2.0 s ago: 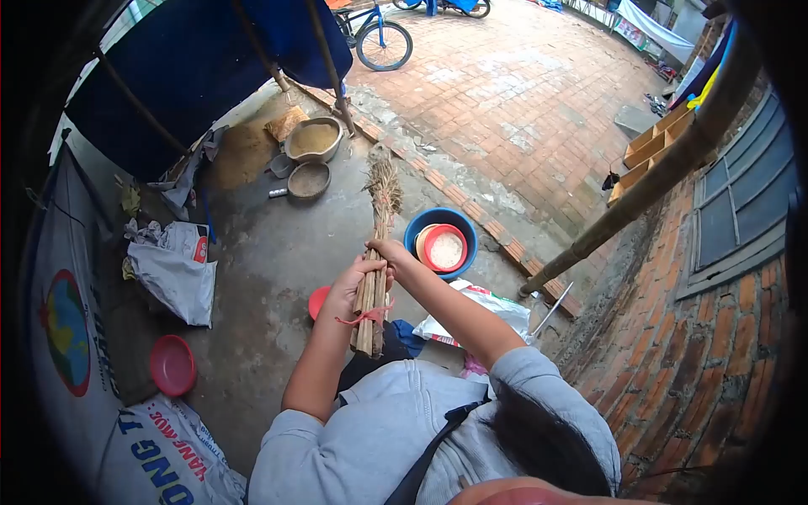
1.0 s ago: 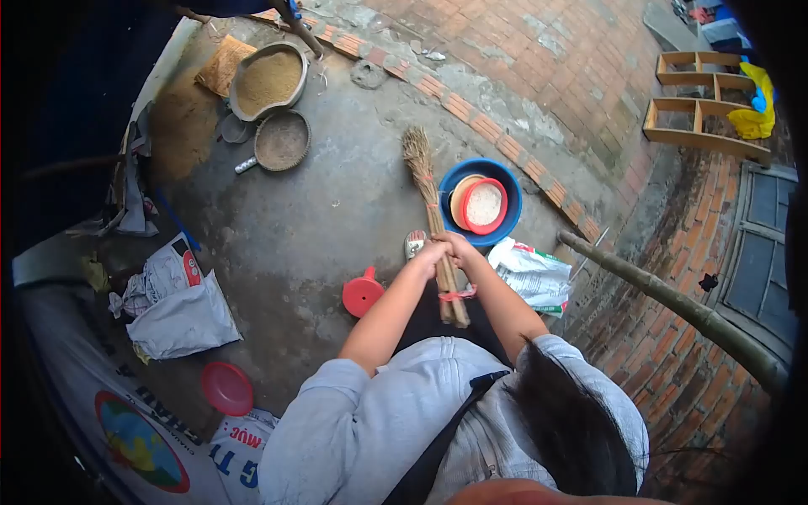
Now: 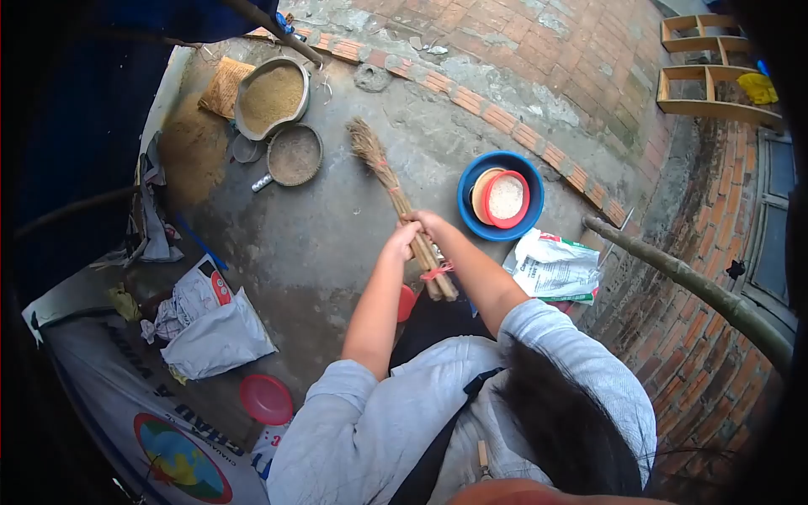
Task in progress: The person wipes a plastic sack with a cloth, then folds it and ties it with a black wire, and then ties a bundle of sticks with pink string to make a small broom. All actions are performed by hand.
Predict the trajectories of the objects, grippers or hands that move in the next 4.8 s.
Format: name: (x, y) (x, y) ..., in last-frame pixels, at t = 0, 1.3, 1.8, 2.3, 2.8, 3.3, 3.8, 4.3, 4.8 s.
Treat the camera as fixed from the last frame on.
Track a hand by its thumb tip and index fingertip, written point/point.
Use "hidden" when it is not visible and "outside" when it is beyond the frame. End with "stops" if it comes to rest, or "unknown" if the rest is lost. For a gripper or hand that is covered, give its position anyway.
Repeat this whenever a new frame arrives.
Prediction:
stick broom tied with pink string: (401, 208) (415, 262) (472, 364) (438, 357) (379, 356) (384, 413) (384, 458) (377, 463) (426, 457)
left hand: (424, 226)/(419, 218) (430, 291)/(422, 271) (475, 387)/(477, 373) (444, 386)/(445, 370) (367, 380)/(379, 364) (376, 431)/(377, 431) (372, 464)/(372, 463) (369, 460)/(367, 458) (409, 470)/(415, 465)
right hand: (404, 216)/(401, 220) (409, 266)/(407, 273) (459, 353)/(453, 354) (427, 348)/(421, 348) (375, 346)/(370, 342) (383, 404)/(375, 400) (383, 451)/(379, 449) (379, 453)/(376, 449) (424, 448)/(421, 444)

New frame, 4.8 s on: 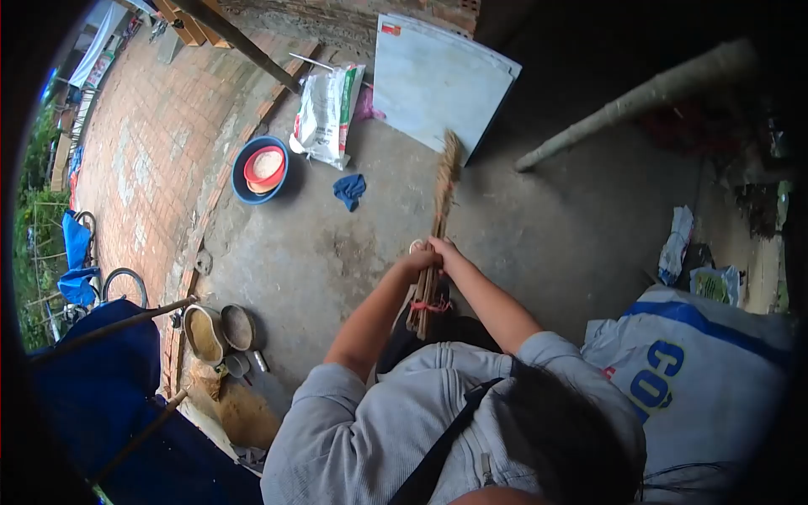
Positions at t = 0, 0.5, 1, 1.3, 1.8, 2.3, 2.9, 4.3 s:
stick broom tied with pink string: (438, 234) (394, 173) (402, 180) (435, 138) (418, 161) (433, 120) (391, 122) (373, 140)
left hand: (444, 262)/(445, 251) (407, 175)/(402, 170) (416, 169)/(420, 166) (446, 126)/(448, 125) (441, 153)/(444, 153) (448, 110)/(446, 111) (400, 107)/(402, 108) (390, 152)/(394, 157)
right hand: (430, 236)/(428, 241) (389, 170)/(384, 183) (400, 197)/(405, 199) (434, 145)/(439, 149) (421, 169)/(422, 173) (435, 135)/(439, 138) (392, 136)/(397, 142) (372, 132)/(368, 144)

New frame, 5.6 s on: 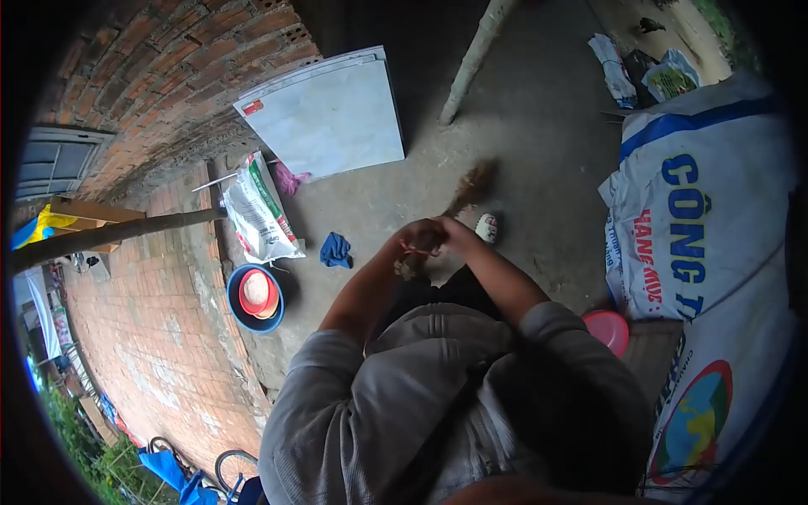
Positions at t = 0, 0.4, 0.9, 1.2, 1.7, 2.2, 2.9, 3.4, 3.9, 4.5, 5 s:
stick broom tied with pink string: (446, 217) (398, 229) (534, 237) (509, 187) (591, 151) (573, 86) (638, 94) (589, 106) (593, 154) (534, 255) (514, 248)
left hand: (439, 229)/(444, 235) (408, 239)/(412, 246) (535, 238)/(531, 251) (507, 197)/(511, 208) (597, 154)/(594, 163) (581, 96)/(579, 101) (637, 92)/(639, 96) (599, 105)/(601, 105) (584, 163)/(590, 166) (551, 246)/(554, 240) (511, 225)/(512, 216)
right hand: (431, 216)/(422, 224) (392, 231)/(386, 235) (518, 233)/(512, 235) (508, 194)/(497, 197) (585, 158)/(579, 158) (579, 90)/(573, 92) (628, 96)/(624, 96) (595, 105)/(596, 113) (587, 157)/(586, 167) (542, 254)/(546, 257) (511, 235)/(517, 237)

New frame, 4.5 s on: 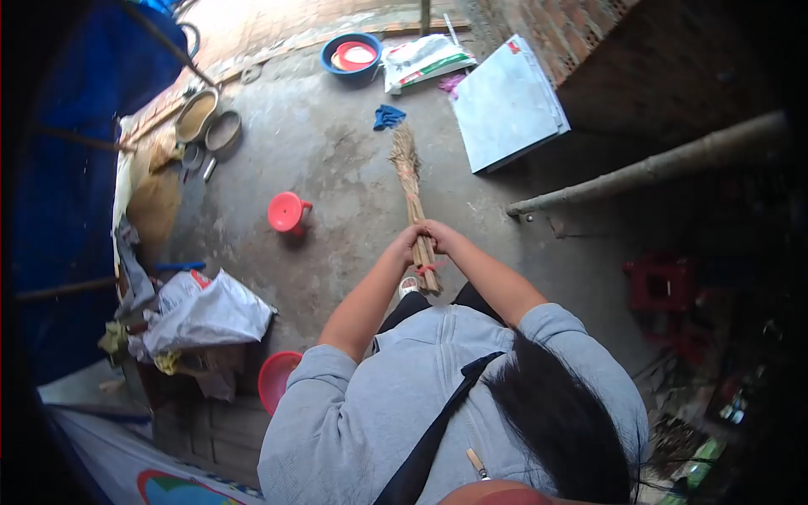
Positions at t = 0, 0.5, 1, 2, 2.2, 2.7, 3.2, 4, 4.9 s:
stick broom tied with pink string: (415, 210) (417, 201) (461, 124) (363, 40) (354, 41) (346, 66) (385, 53) (437, 90) (298, 159)
left hand: (425, 227)/(431, 232) (440, 193)/(448, 193) (459, 129)/(462, 126) (364, 39)/(368, 39) (356, 41)/(361, 41) (359, 63)/(365, 69) (394, 49)/(398, 54) (433, 93)/(434, 97) (313, 151)/(320, 153)
right hand: (416, 222)/(412, 229) (429, 200)/(427, 207) (445, 135)/(443, 138) (361, 49)/(358, 49) (353, 49)/(352, 49) (350, 64)/(345, 68) (387, 54)/(383, 63) (425, 98)/(419, 102) (309, 165)/(305, 171)

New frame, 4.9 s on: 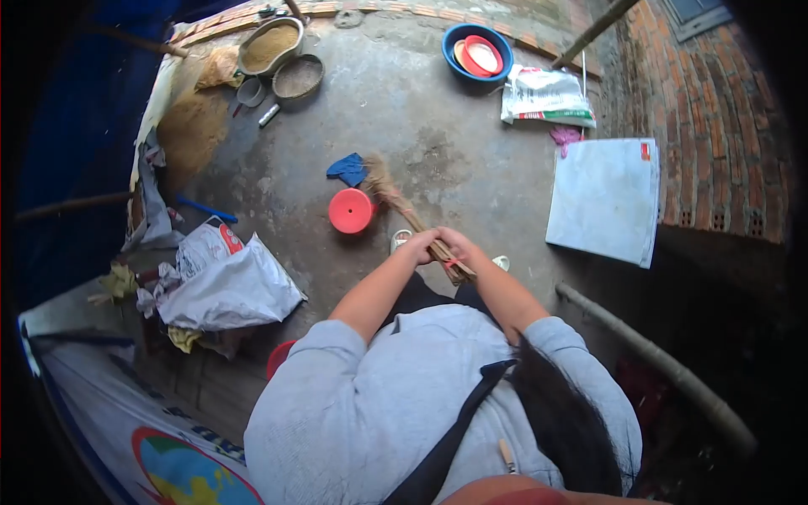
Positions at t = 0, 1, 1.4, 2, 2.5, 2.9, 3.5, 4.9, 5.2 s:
stick broom tied with pink string: (415, 223) (390, 173) (470, 184) (532, 178) (577, 163) (557, 145) (598, 139) (567, 257) (571, 203)
left hand: (440, 229)/(446, 233) (414, 179)/(416, 182) (446, 181)/(455, 185) (542, 195)/(540, 195) (580, 171)/(577, 174) (566, 157)/(566, 162) (603, 138)/(603, 139) (568, 251)/(561, 246) (577, 215)/(571, 214)
right hand: (425, 234)/(418, 239) (400, 176)/(398, 179) (451, 179)/(454, 186) (540, 181)/(533, 183) (564, 160)/(563, 167) (553, 151)/(551, 153) (597, 137)/(593, 135) (565, 250)/(562, 237) (579, 207)/(577, 196)

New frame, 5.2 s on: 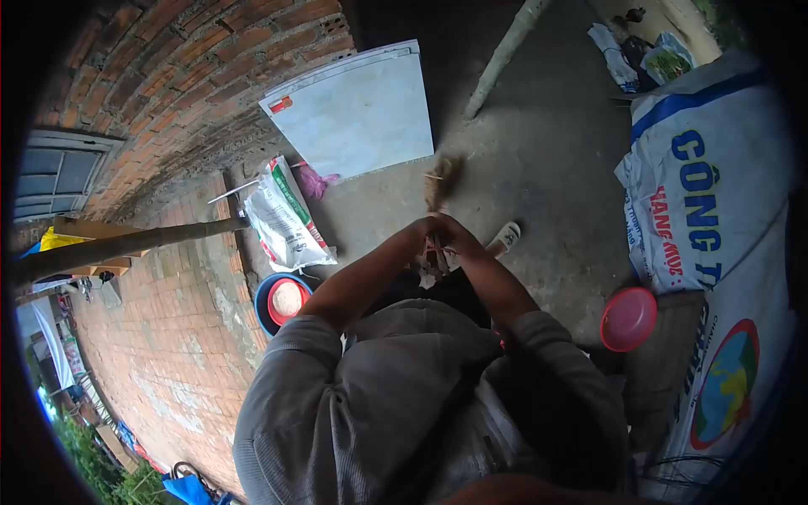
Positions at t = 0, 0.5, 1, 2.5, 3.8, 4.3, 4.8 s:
stick broom tied with pink string: (433, 221) (503, 200) (637, 188) (639, 23) outside outside outside
left hand: (452, 222)/(455, 232) (522, 237)/(515, 190) (676, 188)/(678, 177) unknown
right hand: (423, 196)/(411, 203) (486, 190)/(475, 192) (648, 186)/(617, 188) (645, 27)/(636, 17) outside outside outside

